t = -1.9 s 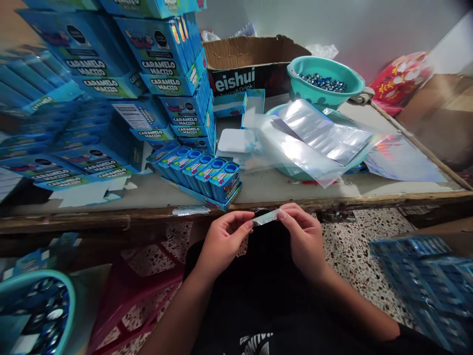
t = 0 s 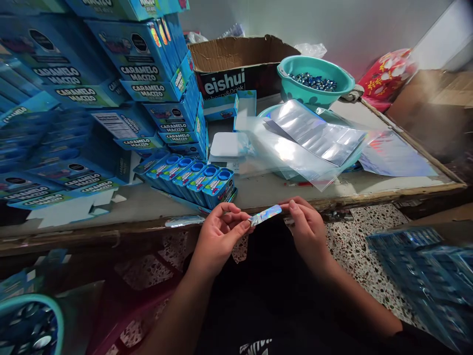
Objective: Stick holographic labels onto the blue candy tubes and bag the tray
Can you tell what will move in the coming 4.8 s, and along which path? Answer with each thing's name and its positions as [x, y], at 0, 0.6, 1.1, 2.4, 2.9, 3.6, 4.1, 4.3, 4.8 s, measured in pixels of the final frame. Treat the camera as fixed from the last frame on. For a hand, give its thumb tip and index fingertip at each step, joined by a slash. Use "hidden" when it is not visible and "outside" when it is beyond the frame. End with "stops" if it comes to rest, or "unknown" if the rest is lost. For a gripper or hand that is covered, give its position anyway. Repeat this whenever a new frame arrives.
tray of blue candy tubes: [189, 180] [189, 180] [189, 180] [189, 184] [180, 192] [65, 215] stops
holographic label strip: [266, 214] [228, 255] [217, 253] [240, 214] [267, 203] [184, 251] [180, 259] [172, 243] [146, 248]
left hand: [254, 220]/[237, 212] [227, 247]/[227, 217] [213, 247]/[204, 206] [213, 219]/[185, 207] [204, 220]/[160, 198] [146, 273]/[156, 237] [176, 249]/[184, 263] [153, 241]/[168, 248] [118, 243]/[126, 242]
right hand: [292, 202]/[277, 212] [232, 256]/[226, 252] [222, 250]/[217, 250] [240, 204]/[243, 208] [273, 187]/[274, 191] [179, 251]/[176, 242] [197, 261]/[188, 261] [189, 267]/[176, 245] [150, 254]/[171, 261]

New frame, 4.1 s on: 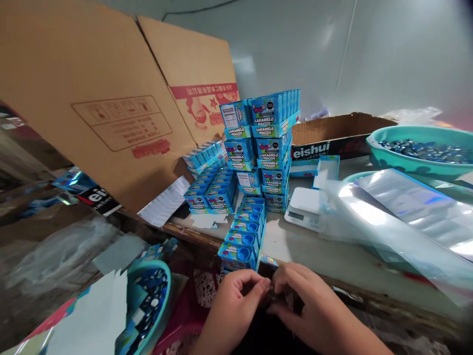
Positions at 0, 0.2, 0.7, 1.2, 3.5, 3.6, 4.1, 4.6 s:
holographic label strip: [271, 290] [267, 272] [255, 267] [244, 253] hidden hidden hidden [275, 253]
holographic label sheet: [421, 212] [421, 212] [421, 212] [421, 212] [380, 203] [359, 252] [248, 329] outside
left hand: [270, 279]/[269, 296] [261, 264]/[261, 275] [245, 256]/[241, 256] [236, 240]/[236, 245] unknown
right hand: [280, 301]/[277, 296] [275, 302]/[271, 275] [260, 273]/[266, 288] [249, 254]/[256, 271] unknown

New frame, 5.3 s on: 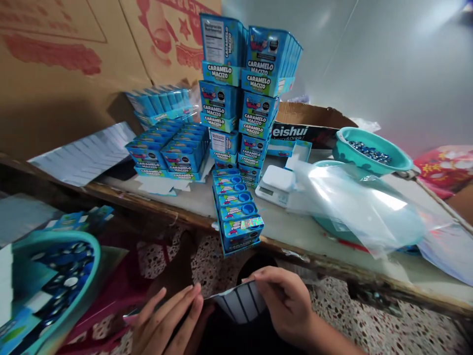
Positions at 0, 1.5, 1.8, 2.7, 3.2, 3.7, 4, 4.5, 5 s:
holographic label sheet: [225, 302] [227, 310] [231, 310] [244, 316] [235, 305] [217, 314] [213, 319] [215, 320] [213, 337]
left hand: [177, 316]/[202, 300] [212, 316]/[225, 306] [212, 317]/[227, 311] [224, 316]/[243, 308] [218, 312]/[233, 301] [207, 310]/[218, 297] [207, 312]/[214, 300] [213, 311]/[214, 295] [209, 310]/[213, 296]
right hand: [261, 282]/[256, 281] [242, 235]/[232, 226] [243, 237]/[239, 223] [249, 238]/[256, 222] [260, 236]/[269, 216] [226, 302]/[225, 305] [227, 300]/[223, 312] [229, 296]/[226, 309] [225, 304]/[218, 315]

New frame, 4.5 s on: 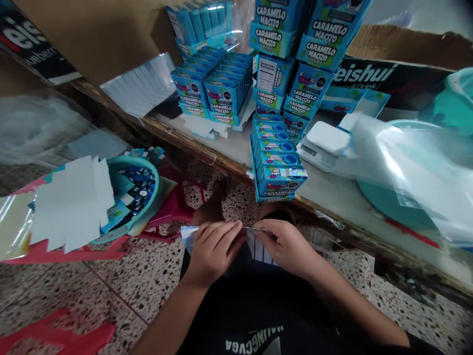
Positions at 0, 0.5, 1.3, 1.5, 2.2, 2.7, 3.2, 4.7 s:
holographic label sheet: [242, 244] [240, 253] [237, 256] [235, 256] [244, 253] [246, 248] [245, 246] [294, 230]
left hand: [241, 238]/[244, 226] [238, 236]/[242, 227] [242, 235]/[242, 240] [240, 236]/[242, 235] [241, 233]/[245, 232] [240, 235]/[249, 226] [245, 241]/[248, 228] [240, 291]/[218, 296]
right hand: [256, 231]/[252, 239] [252, 236]/[246, 242] [251, 235]/[241, 234] [250, 236]/[238, 236] [254, 233]/[247, 238] [254, 230]/[248, 238] [257, 230]/[248, 234] [405, 253]/[391, 241]

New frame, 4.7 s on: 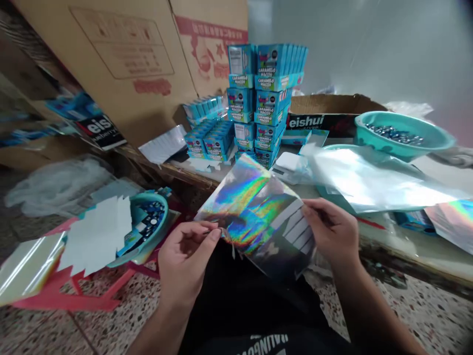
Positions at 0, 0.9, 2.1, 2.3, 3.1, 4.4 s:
holographic label sheet: [259, 217] [351, 169] stops
holographic label strip: [228, 240] [237, 200] [233, 184] [236, 186] [245, 193] [257, 175]
left hand: [215, 230]/[204, 233] [223, 197]/[223, 194] [229, 189]/[232, 184] [240, 210]/[248, 207] [238, 201]/[239, 205] [253, 171]/[249, 175]
right hand: [303, 207]/[299, 204] [393, 169]/[412, 150] [237, 183]/[235, 183] unknown

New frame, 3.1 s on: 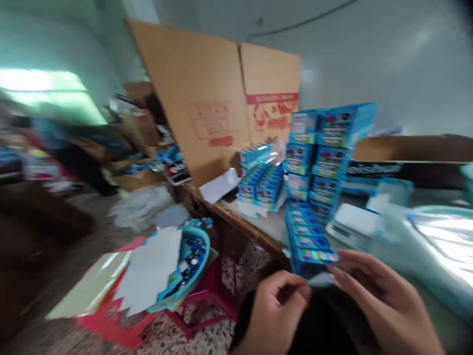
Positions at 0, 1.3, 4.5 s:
holographic label sheet: [447, 242] [447, 242] [468, 294]
holographic label strip: [321, 280] [323, 240] hidden
left hand: [311, 290]/[307, 290] [317, 234]/[310, 237] unknown
right hand: [335, 273]/[334, 262] [339, 238]/[343, 235] outside

